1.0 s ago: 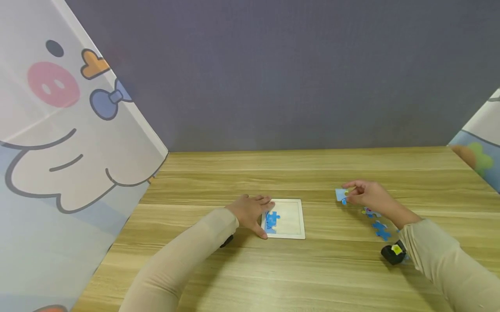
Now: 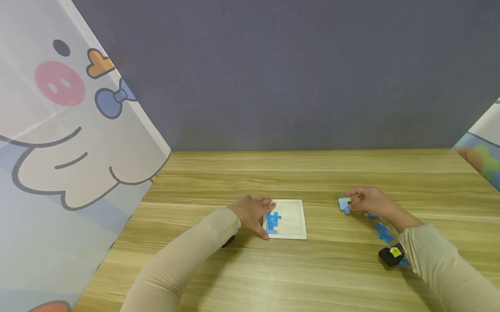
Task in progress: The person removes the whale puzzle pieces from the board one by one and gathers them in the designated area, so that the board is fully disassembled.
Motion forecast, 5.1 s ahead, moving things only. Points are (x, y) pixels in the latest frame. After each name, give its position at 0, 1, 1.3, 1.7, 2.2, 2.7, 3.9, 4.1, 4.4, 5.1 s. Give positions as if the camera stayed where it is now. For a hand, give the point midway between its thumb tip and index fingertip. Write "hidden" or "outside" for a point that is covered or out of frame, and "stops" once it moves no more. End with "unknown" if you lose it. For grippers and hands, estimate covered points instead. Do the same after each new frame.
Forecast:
right hand: (351, 205) (351, 214) (350, 215) (349, 216) (351, 208) (339, 204) (308, 219) (301, 219) (293, 218) (278, 222)

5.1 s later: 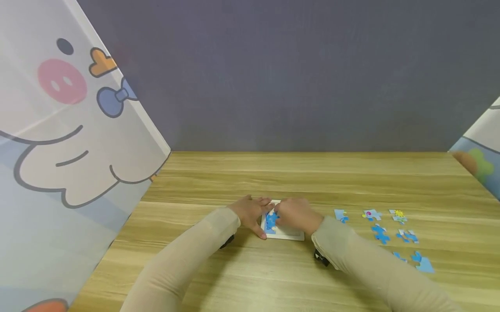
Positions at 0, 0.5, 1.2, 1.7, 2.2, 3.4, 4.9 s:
blue edge puzzle piece: (272, 218) (272, 218) (275, 218) (275, 217) (281, 221) stops
two-tone blue corner puzzle piece: (270, 230) (270, 230) (273, 228) (274, 226) (283, 230) stops
right hand: (276, 224) (277, 227) (281, 220) (281, 219) (287, 222) (289, 222) (285, 219)

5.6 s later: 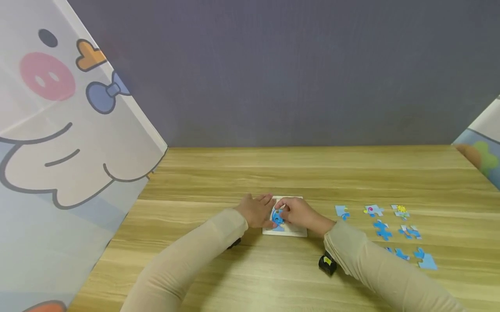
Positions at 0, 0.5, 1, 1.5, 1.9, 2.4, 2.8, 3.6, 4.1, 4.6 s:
blue edge puzzle piece: (278, 216) (289, 213) (301, 215) (314, 216) (328, 220) (341, 222) (347, 228) stops
right hand: (280, 216) (291, 212) (304, 215) (319, 219) (333, 223) (347, 226) (354, 231) (359, 234) (358, 236) (355, 233)

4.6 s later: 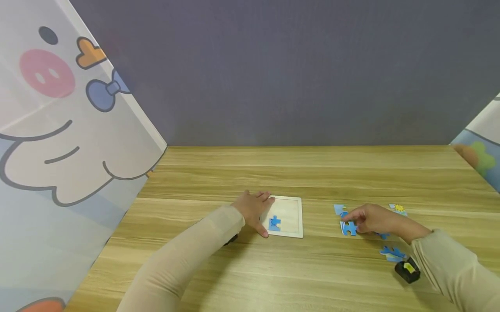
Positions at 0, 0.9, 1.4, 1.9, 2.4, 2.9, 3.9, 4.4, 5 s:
right hand: (353, 231) (347, 219) (312, 218) (289, 221) (281, 225) (278, 229) (276, 228) (276, 225) (278, 223)

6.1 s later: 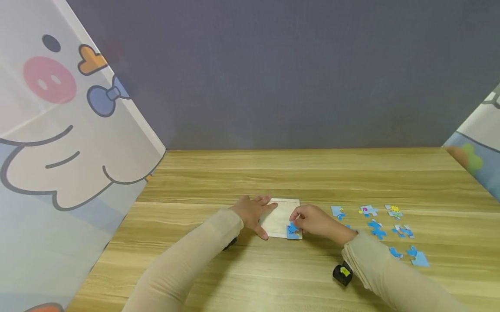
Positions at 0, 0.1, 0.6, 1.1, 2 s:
two-tone blue corner puzzle piece: (293, 231) (296, 232) (316, 234) (343, 244) (356, 250)
right hand: (293, 228) (297, 228) (318, 231) (345, 239) (359, 245)

